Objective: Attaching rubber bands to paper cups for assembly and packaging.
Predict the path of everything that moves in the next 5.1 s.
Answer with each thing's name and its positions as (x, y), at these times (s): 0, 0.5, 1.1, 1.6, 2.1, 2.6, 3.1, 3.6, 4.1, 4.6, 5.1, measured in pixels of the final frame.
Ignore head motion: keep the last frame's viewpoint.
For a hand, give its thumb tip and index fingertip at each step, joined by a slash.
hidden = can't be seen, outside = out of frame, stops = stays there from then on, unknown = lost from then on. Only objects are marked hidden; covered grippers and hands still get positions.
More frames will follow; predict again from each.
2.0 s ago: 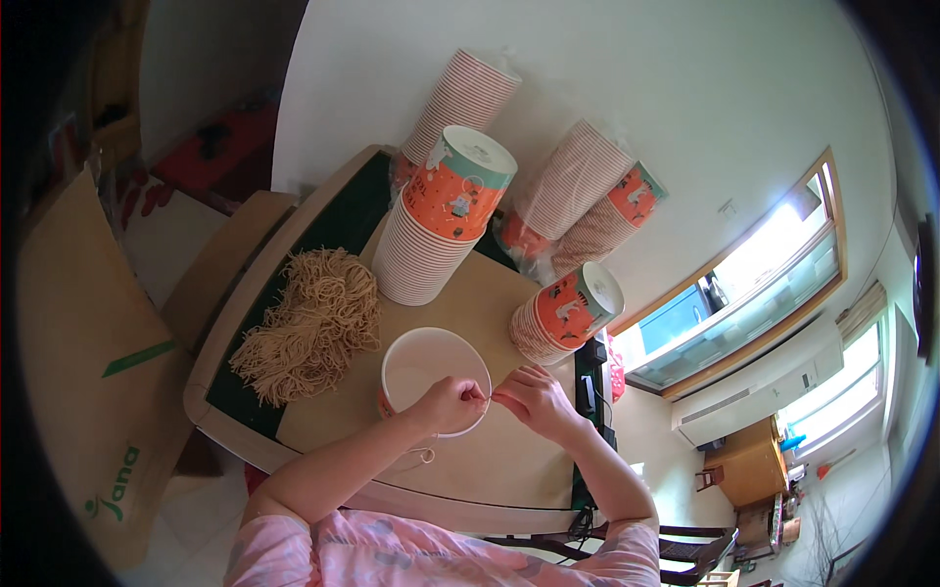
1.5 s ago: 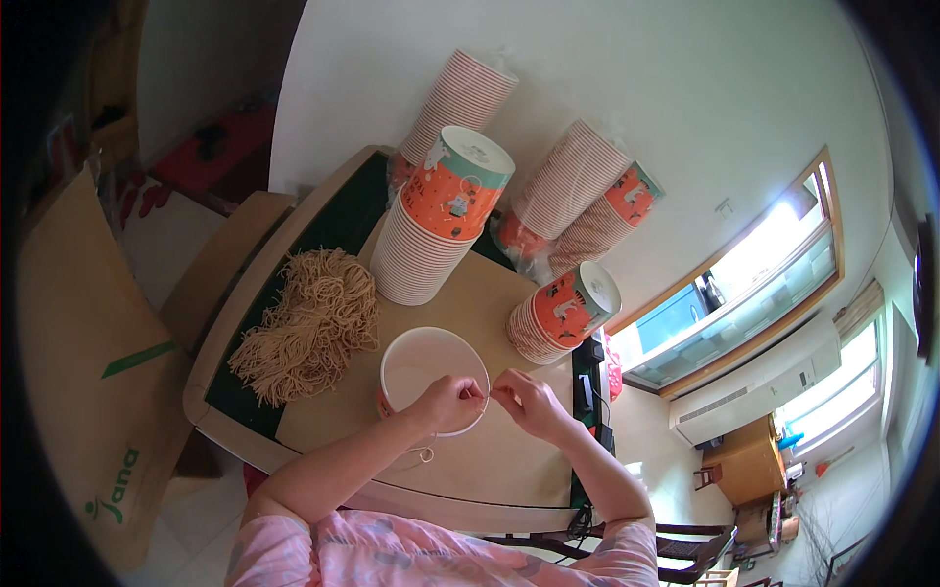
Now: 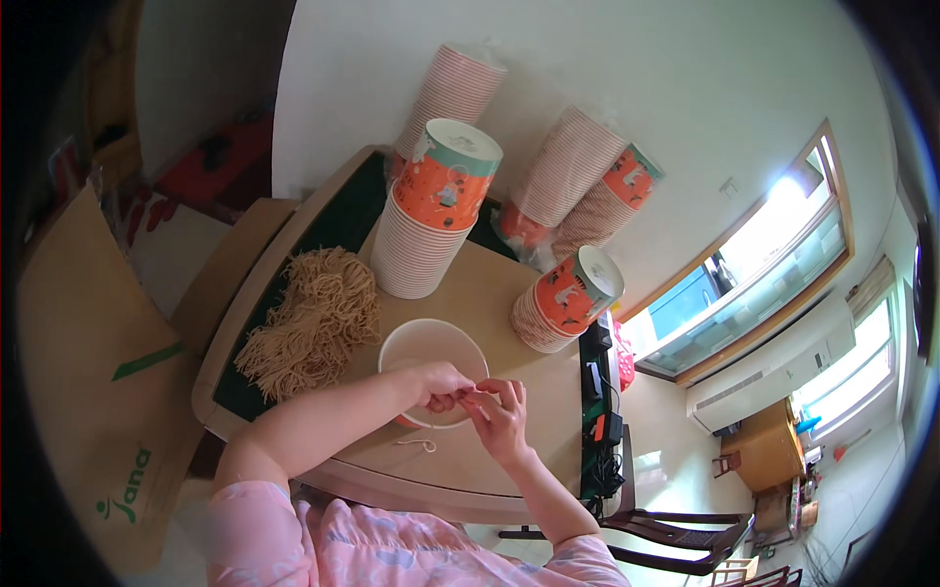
orange paper cup with white interior: (433, 373) (418, 388) stops
tan string: (426, 440) (446, 424) (473, 426) (472, 431) (470, 424) (471, 425) (472, 426) (468, 424) (469, 422) (461, 421) (453, 417)
left hand: (477, 390)/(466, 396) (477, 390)/(475, 394) (470, 429)/(466, 427) (468, 433)/(465, 429) (464, 425)/(463, 421) (464, 424)/(463, 420) (467, 432)/(465, 426) (466, 426)/(461, 428) (466, 423)/(461, 425) (455, 419)/(451, 419) (445, 416)/(441, 412)
right hand: (467, 403)/(470, 396) (478, 397)/(478, 396) (480, 419)/(474, 420) (481, 426)/(474, 424) (471, 429)/(469, 422) (473, 429)/(472, 426) (473, 426)/(470, 423) (469, 429)/(468, 425) (468, 431)/(467, 425) (466, 431)/(468, 421) (458, 430)/(461, 413)

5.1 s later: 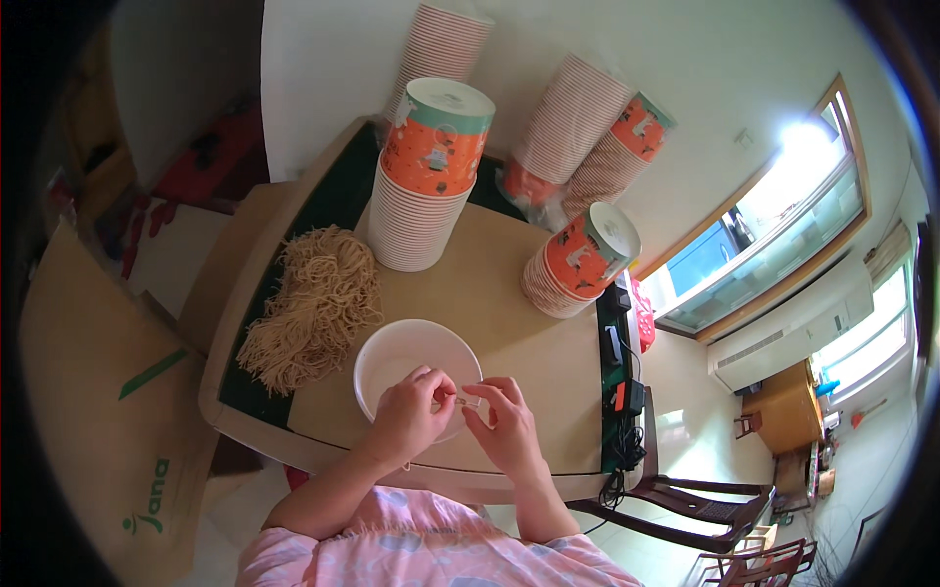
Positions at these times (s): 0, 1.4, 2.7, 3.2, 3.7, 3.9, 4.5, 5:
tan string: (460, 399) (456, 401) (458, 390) (460, 394) (462, 394) (464, 393) (476, 392) (482, 409)
left hand: (451, 399)/(447, 395) (453, 401)/(447, 401) (452, 388)/(447, 385) (458, 394)/(453, 394) (458, 392)/(453, 393) (461, 392)/(455, 392) (468, 398)/(463, 398) (475, 410)/(475, 420)
right hand: (467, 412)/(468, 394) (466, 408)/(467, 397) (466, 400)/(470, 396) (465, 400)/(469, 397) (469, 399)/(471, 397) (472, 398)/(474, 396) (482, 400)/(485, 394) (475, 413)/(484, 411)

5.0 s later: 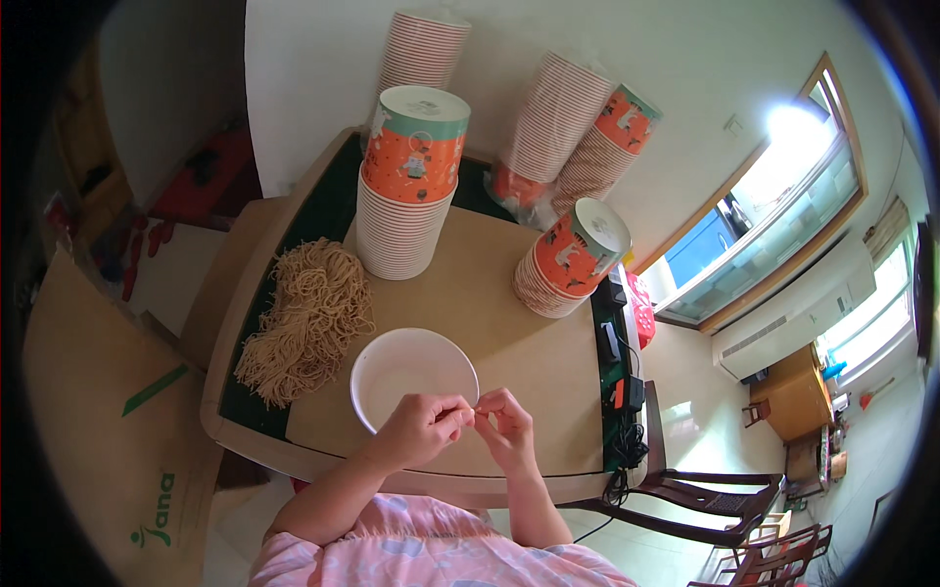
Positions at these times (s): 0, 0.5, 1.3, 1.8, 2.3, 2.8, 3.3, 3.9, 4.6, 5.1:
orange paper cup with white interior: (413, 384) (427, 387) (460, 370) (457, 370) (420, 338) (415, 326) stops
tan string: (474, 412) (469, 394) (454, 389) (470, 399) (473, 404) (433, 395) (448, 406) (445, 403) (441, 393) (437, 388)
left hand: (466, 414)/(467, 424) (442, 400)/(452, 404) (435, 380)/(456, 375) (495, 440)/(514, 425) (437, 398)/(439, 391) (419, 395)/(430, 373) (460, 426)/(465, 401) (453, 407)/(445, 404) (451, 405)/(437, 416) (449, 407)/(441, 417)
right hand: (469, 417)/(478, 414) (488, 398)/(494, 396) (474, 396)/(478, 364) (504, 438)/(494, 426) (566, 422)/(572, 403) (462, 394)/(464, 383) (478, 397)/(466, 361) (463, 407)/(447, 391) (448, 420)/(452, 417) (456, 417)/(456, 413)

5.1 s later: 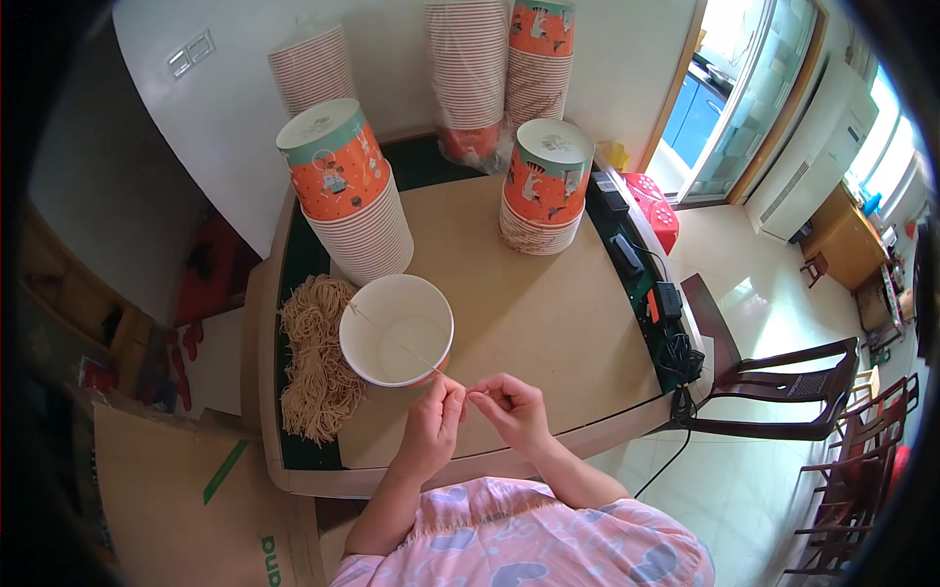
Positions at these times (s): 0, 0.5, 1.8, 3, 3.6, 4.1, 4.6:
left hand: (459, 391)/(457, 403) (457, 391)/(454, 408) (459, 393)/(457, 401) (426, 357)/(433, 350) (436, 361)/(445, 350) (440, 364)/(441, 362) (445, 367)/(445, 363)
right hand: (473, 397)/(473, 393) (473, 399)/(473, 394) (469, 398)/(474, 395) (448, 364)/(451, 361) (449, 360)/(453, 358) (452, 366)/(452, 363) (461, 363)/(460, 362)

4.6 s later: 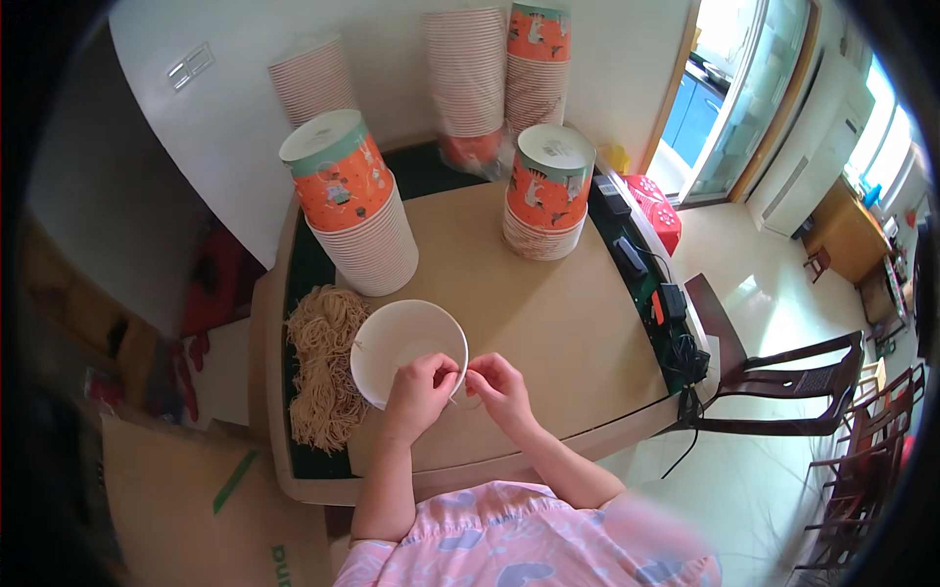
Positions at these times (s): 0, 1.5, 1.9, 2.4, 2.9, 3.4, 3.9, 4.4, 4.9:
tan string: (461, 398) (464, 366) (477, 361) stops
left hand: (453, 376)/(453, 372) (451, 368)/(436, 354) (470, 371)/(462, 344) (468, 363)/(461, 351) (476, 367)/(470, 362) (481, 370)/(475, 370) stops
right hand: (468, 371)/(468, 370) (480, 359)/(478, 345) (486, 355)/(485, 347) (488, 359)/(489, 346) (483, 358)/(484, 344) (496, 346)/(499, 343) (487, 364)/(478, 350) (488, 365)/(488, 359) (489, 356)/(498, 353)

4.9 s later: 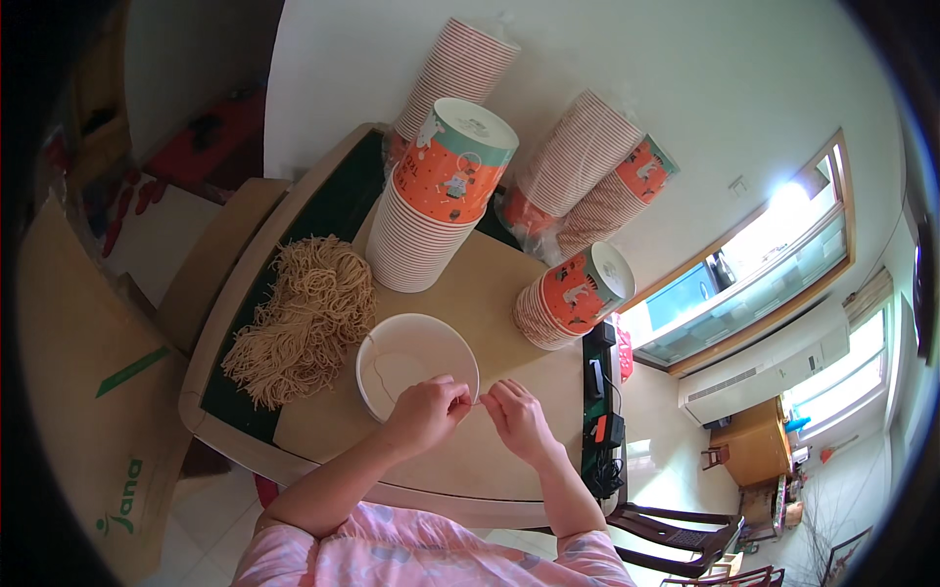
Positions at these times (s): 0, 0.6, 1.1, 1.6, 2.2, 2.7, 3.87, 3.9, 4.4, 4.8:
tan string: (476, 402) (475, 403) (464, 394) (453, 400) (467, 398) (470, 399) (467, 414) (467, 414) (461, 411) (459, 409)
right hand: (483, 401)/(491, 403) (488, 405)/(490, 400) (469, 402)/(471, 395) (459, 410)/(462, 405) (469, 400)/(469, 397) (476, 404)/(476, 402) (470, 410)/(468, 406) (470, 410)/(467, 406) (460, 418)/(460, 410) (462, 414)/(460, 409)

